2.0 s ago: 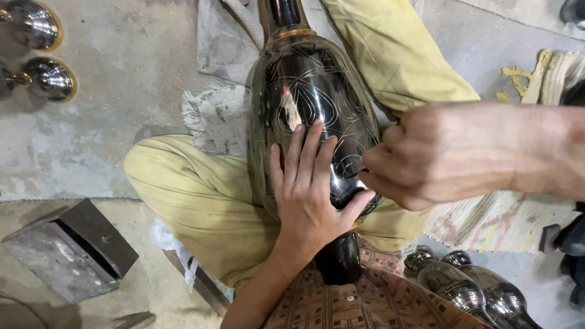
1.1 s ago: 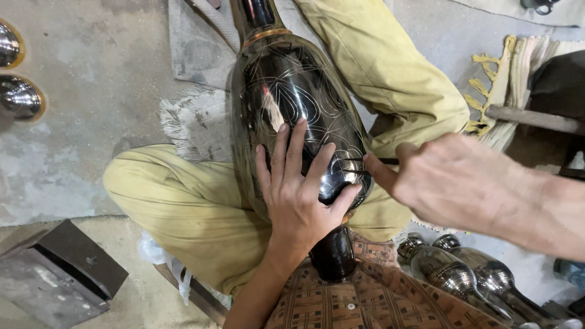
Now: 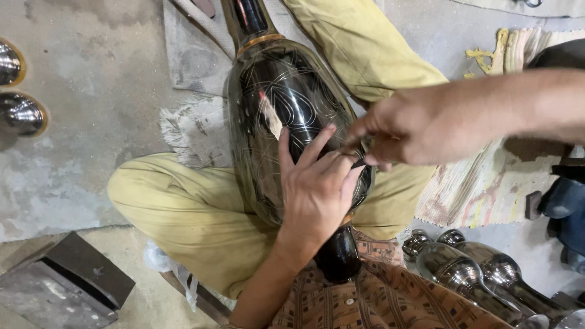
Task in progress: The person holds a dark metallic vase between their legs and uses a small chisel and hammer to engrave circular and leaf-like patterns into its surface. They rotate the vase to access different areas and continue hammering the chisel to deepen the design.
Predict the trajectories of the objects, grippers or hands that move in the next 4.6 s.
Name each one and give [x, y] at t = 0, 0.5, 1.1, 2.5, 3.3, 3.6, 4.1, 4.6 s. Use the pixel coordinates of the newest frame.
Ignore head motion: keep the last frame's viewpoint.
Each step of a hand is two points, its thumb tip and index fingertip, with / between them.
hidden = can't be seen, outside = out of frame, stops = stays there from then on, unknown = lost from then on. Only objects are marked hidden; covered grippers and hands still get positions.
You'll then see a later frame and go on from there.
large dark engraved metal vase: [296, 132] [293, 129] [300, 130] [297, 132] [292, 134] [291, 132] [311, 135] [309, 134]
black two-pronged metal engraving divider: [358, 152] [343, 166] [371, 171] [403, 96] [357, 105] [365, 116] [388, 131] [396, 156]
left hand: [364, 169]/[347, 167] [358, 200]/[312, 123] [359, 202]/[316, 126] [379, 232]/[378, 233] [224, 159]/[219, 130] [216, 156]/[223, 136] [268, 202]/[237, 157] [310, 201]/[300, 187]
right hand: [363, 153]/[371, 164] [347, 169]/[352, 185] [412, 168]/[370, 166] [400, 120]/[383, 86] [353, 111]/[349, 109] [362, 125]/[359, 118] [385, 147]/[374, 131] [390, 173]/[393, 132]

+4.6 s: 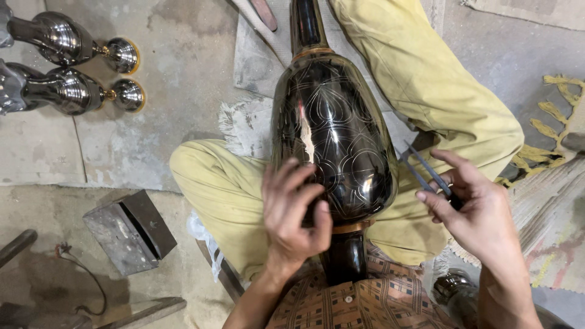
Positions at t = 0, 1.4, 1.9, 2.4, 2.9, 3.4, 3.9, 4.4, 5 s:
large dark engraved metal vase: [334, 139] [337, 135] [335, 135] [335, 134] [331, 137] [324, 137] [325, 140] [325, 145] [322, 146]
black two-pronged metal engraving divider: [431, 177] [426, 179] [425, 179] [424, 178] [396, 174] [377, 162] [405, 171] [386, 178] [387, 174]
left hand: [322, 200]/[318, 185] [382, 214]/[385, 176] [381, 214]/[386, 175] [381, 214]/[384, 175] [380, 211]/[378, 174] [377, 215]/[372, 171] [376, 212]/[365, 171] [383, 216]/[365, 174] [381, 189]/[359, 158]
right hand: [422, 194]/[433, 153] [429, 192]/[423, 170] [429, 190]/[423, 170] [427, 191]/[422, 170] [437, 168]/[398, 170] [417, 155]/[382, 156] [449, 167]/[401, 148] [392, 171]/[405, 190] [393, 171]/[377, 168]

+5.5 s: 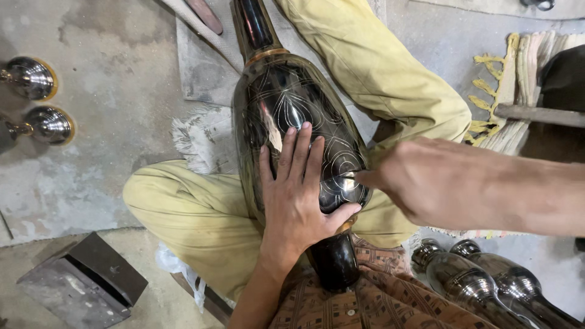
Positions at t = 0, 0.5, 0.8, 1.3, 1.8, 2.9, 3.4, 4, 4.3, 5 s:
black two-pronged metal engraving divider: [356, 175] [370, 175] [374, 174] [356, 164] [375, 91] [393, 145] [397, 170] [396, 169] [396, 168] [372, 171]
left hand: [358, 206]/[317, 140] [360, 205]/[317, 139] [363, 206]/[317, 141] [362, 210]/[317, 141] [240, 179]/[225, 141] [275, 185]/[260, 160] [360, 211]/[357, 171] [359, 210]/[357, 170] [359, 209]/[358, 170] [358, 207]/[352, 174]
right hand: [397, 183]/[356, 187] [402, 164]/[371, 162] [404, 166]/[391, 163] [397, 156]/[419, 135] [362, 102]/[360, 105] [383, 163]/[376, 153] [398, 183]/[397, 162] [401, 179]/[393, 162] [401, 180]/[392, 160] [403, 176]/[381, 165]

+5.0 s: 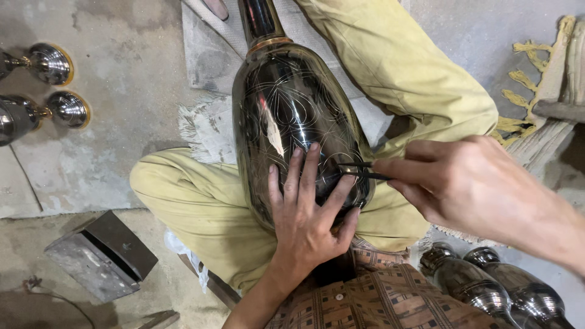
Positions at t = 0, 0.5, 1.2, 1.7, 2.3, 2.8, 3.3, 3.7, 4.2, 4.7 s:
large dark engraved metal vase: [302, 135] [298, 139] [296, 137] [298, 140] [296, 142] [294, 149] [294, 143] stops
black two-pronged metal engraving divider: [375, 172] [351, 163] [351, 159] [374, 157] [374, 166] [374, 174] [346, 174] [363, 180] [364, 182] [346, 169]
left hand: [355, 209]/[351, 174] [356, 207]/[346, 174] [356, 207]/[348, 171] [357, 208]/[343, 172] [359, 210]/[342, 170] [356, 173]/[348, 173] [352, 207]/[309, 141] stops
right hand: [407, 181]/[386, 166] [391, 159]/[381, 152] [385, 147]/[351, 150] [404, 154]/[358, 150] [378, 175]/[390, 192] [351, 166]/[370, 182] [362, 175]/[352, 176] [388, 192]/[354, 177] [390, 191]/[388, 183] [382, 153]/[395, 142]

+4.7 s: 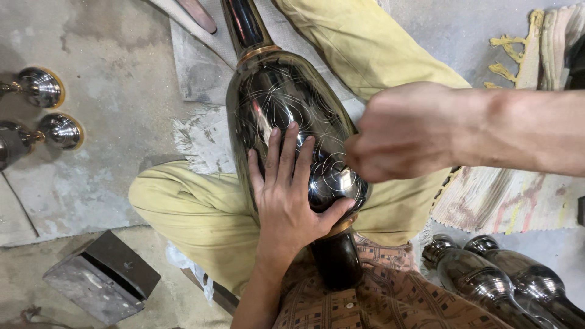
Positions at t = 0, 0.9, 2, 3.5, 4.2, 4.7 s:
black two-pronged metal engraving divider: [346, 164] [356, 107] [400, 165] [395, 163] [395, 163] [369, 166]
left hand: [355, 198]/[307, 138] [261, 173]/[219, 141] [353, 208]/[348, 187] [352, 212]/[359, 165] [352, 213]/[361, 163] [352, 204]/[352, 172]
right hand: [380, 146]/[392, 134] [354, 114]/[351, 120] [394, 180]/[396, 144] [400, 172]/[392, 153] [402, 172]/[394, 154] [394, 157]/[357, 163]

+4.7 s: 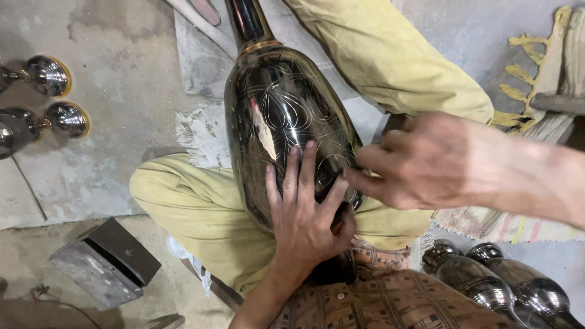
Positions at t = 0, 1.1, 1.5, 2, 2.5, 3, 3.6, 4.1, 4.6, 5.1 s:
large dark engraved metal vase: [292, 137] [286, 142] [285, 146] [285, 148] [286, 147] [285, 143] [287, 140] [287, 140] [290, 143] [297, 143]
black two-pronged metal engraving divider: [364, 171] [375, 166] [372, 171] [367, 178] [346, 178] [356, 182] [354, 183] [346, 168] [360, 133] [370, 109]
left hand: [345, 208]/[347, 177] [347, 207]/[335, 173] [347, 208]/[334, 173] [357, 179]/[342, 174] [350, 218]/[307, 153] [346, 217]/[308, 152] [347, 213]/[307, 150] [349, 214]/[307, 150] [349, 217]/[304, 152] [241, 169]/[220, 135]
right hand: [389, 163]/[352, 167] [418, 163]/[370, 149] [379, 188]/[389, 201] [356, 170]/[377, 183] [346, 172]/[339, 171] [377, 200]/[349, 190] [390, 181]/[371, 177] [383, 156]/[395, 151] [370, 158]/[395, 166] [362, 119]/[358, 121]

